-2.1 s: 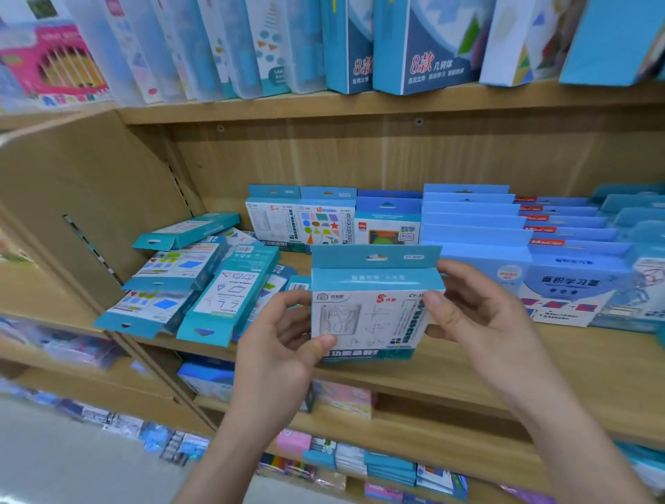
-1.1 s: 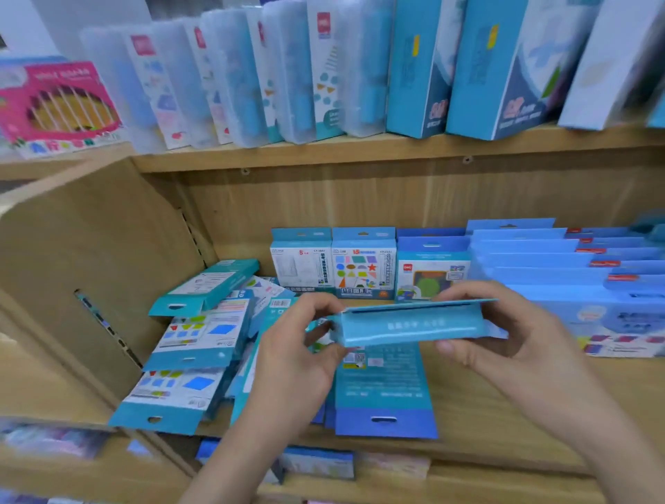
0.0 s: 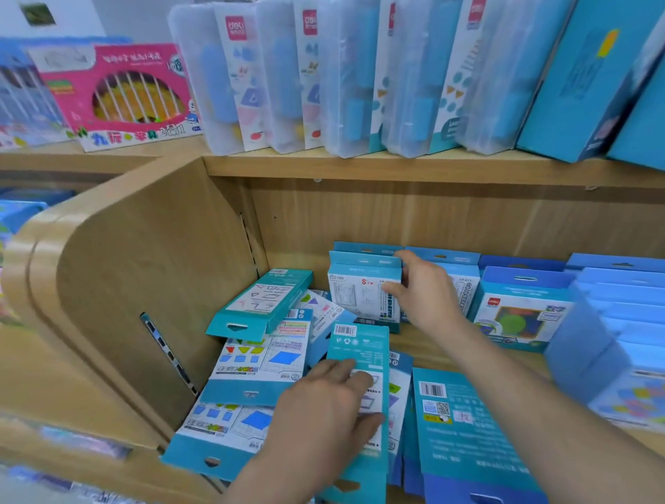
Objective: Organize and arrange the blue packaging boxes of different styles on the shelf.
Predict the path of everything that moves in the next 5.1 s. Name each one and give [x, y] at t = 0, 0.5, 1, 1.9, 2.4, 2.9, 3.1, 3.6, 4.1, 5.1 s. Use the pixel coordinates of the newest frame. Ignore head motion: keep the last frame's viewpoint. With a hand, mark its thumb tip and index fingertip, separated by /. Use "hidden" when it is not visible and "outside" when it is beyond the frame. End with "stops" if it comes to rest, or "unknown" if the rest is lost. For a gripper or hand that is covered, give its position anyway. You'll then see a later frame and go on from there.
tall teal geometry kit box: [261, 302] [261, 302] [261, 302] [275, 293] [260, 266] [312, 292] [340, 287] [522, 324] outside outside
left hand: [387, 402]/[377, 358] [361, 286]/[359, 242] [357, 283]/[355, 251] [248, 345]/[286, 299] [205, 223]/[202, 230] [224, 217]/[230, 219] [222, 209]/[235, 213] [555, 330]/[550, 316] outside outside
right hand: [383, 284]/[391, 259] [386, 287]/[394, 246] [402, 300]/[387, 277] [364, 348]/[344, 324] [338, 372]/[332, 307] [376, 323]/[369, 288] [410, 318]/[397, 296] [659, 402]/[634, 376] outside outside

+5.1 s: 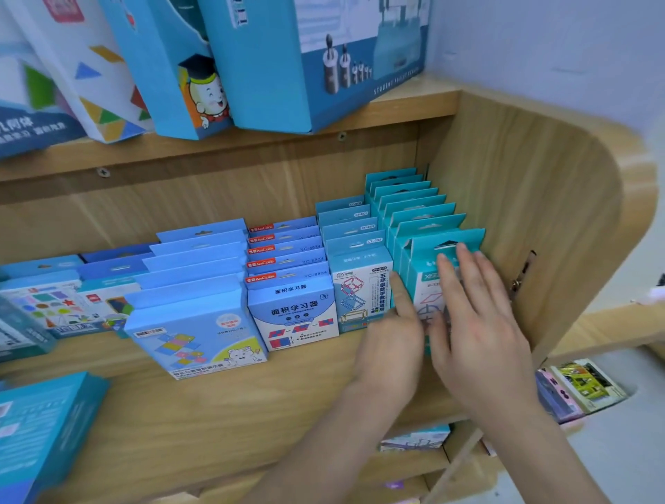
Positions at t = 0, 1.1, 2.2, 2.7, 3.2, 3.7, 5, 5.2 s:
purple-topped box with green disc window: [36, 436] [36, 436] outside outside [75, 324] [128, 311] [101, 316] [101, 316]
left hand: [404, 319]/[390, 265] [308, 355]/[317, 331] outside outside [28, 336]/[20, 306] [96, 320]/[91, 297] outside outside
right hand: [445, 305]/[451, 256] [364, 329]/[352, 287] outside outside [90, 345]/[86, 298] [152, 338]/[141, 285] outside outside

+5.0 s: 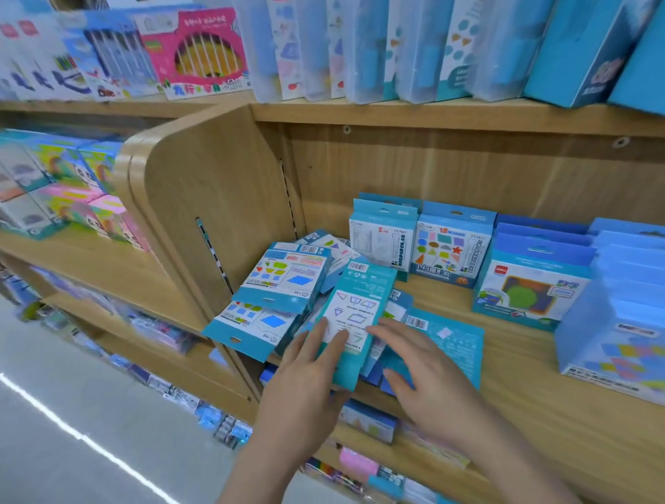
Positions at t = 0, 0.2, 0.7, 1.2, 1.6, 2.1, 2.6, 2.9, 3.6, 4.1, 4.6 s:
tall teal geometry kit box: [351, 317] [356, 308] [410, 311] [499, 346] outside outside outside outside outside outside outside
left hand: [348, 381]/[349, 317] [333, 358]/[345, 333] [376, 316]/[380, 302] [467, 342]/[471, 333] outside outside outside outside outside outside outside
right hand: [381, 365]/[363, 321] [361, 359]/[349, 317] [437, 257]/[426, 249] [562, 283]/[534, 281] outside outside outside outside outside outside outside

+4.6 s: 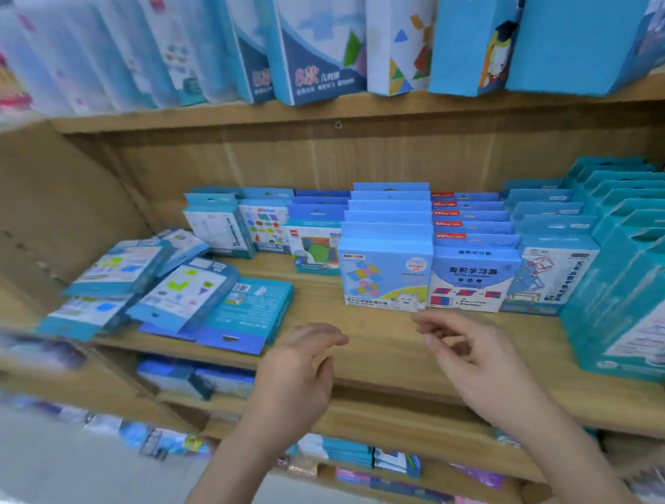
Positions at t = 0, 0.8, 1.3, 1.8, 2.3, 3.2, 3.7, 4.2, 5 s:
purple-topped box with green disc window: [247, 314] [241, 327] [244, 321] [266, 328] [389, 340] [280, 267] [320, 256] [323, 256] [323, 265]
left hand: [324, 363]/[346, 342] [197, 313]/[210, 312] [186, 303]/[207, 300] [208, 301]/[227, 305] [351, 316]/[357, 304] [256, 267]/[244, 243] [289, 249]/[286, 221] [293, 249]/[289, 231] [148, 348]/[167, 307]
right hand: [424, 339]/[406, 324] [236, 344]/[234, 300] [238, 288]/[243, 284] [273, 293]/[272, 284] [419, 314]/[422, 284] [341, 272]/[342, 224] [342, 284]/[346, 239] [341, 262]/[348, 234] [175, 330]/[162, 276]

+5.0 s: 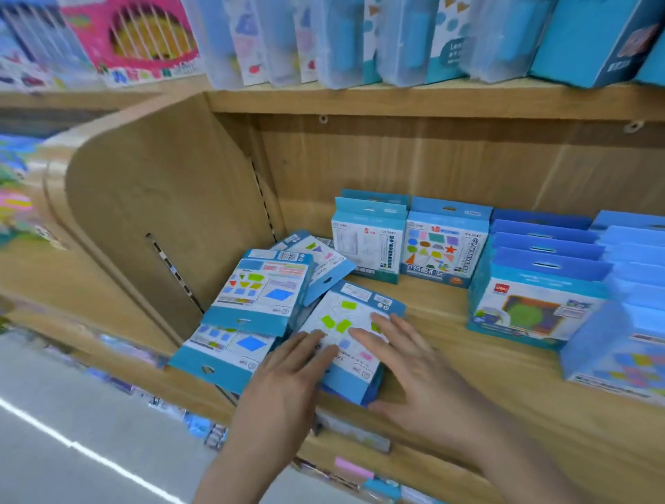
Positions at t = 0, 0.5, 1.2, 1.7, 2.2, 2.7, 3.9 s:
light blue box with colorful shapes: [348, 335] [368, 312] [402, 349] [434, 306] [437, 254] stops
left hand: [313, 408]/[336, 356] [327, 302]/[307, 262] [359, 361]/[357, 336] [379, 320]/[382, 296] [364, 245]/[345, 196] [363, 234]/[338, 190] [251, 351]/[237, 308]
right hand: [364, 399]/[350, 323] [391, 306]/[395, 283] [440, 316]/[447, 286] [443, 310]/[439, 253] [449, 240]/[447, 206] [449, 247]/[449, 205] [289, 332]/[269, 285]

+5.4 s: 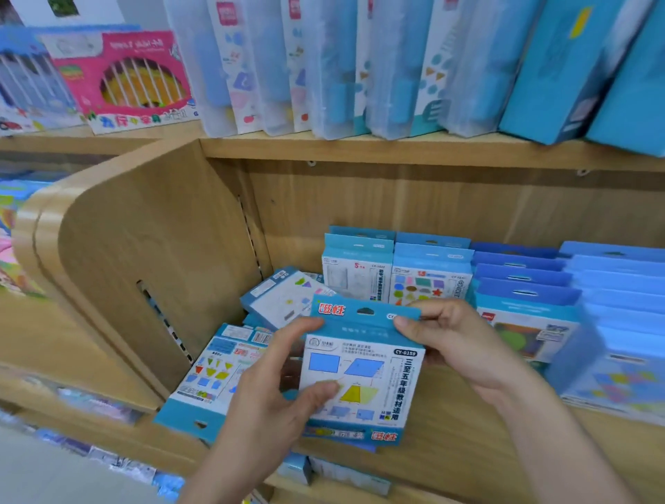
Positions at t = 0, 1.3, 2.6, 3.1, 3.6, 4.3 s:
teal box with blue and yellow polygons: [361, 369] [491, 420] [590, 461] [566, 430] [500, 392] [458, 373]
light blue box with colorful shapes: [291, 300] [327, 287] [431, 296] [428, 301] [429, 295] [429, 295]
left hand: [339, 388]/[330, 329] [315, 286]/[306, 289] [448, 258]/[434, 275] [424, 289]/[396, 246] [409, 290]/[392, 244] [315, 298]/[306, 297]
right hand: [390, 322]/[384, 324] [549, 396]/[554, 390] [638, 444]/[651, 432] [610, 429]/[614, 414] [534, 391]/[538, 374] [494, 353]/[499, 340]

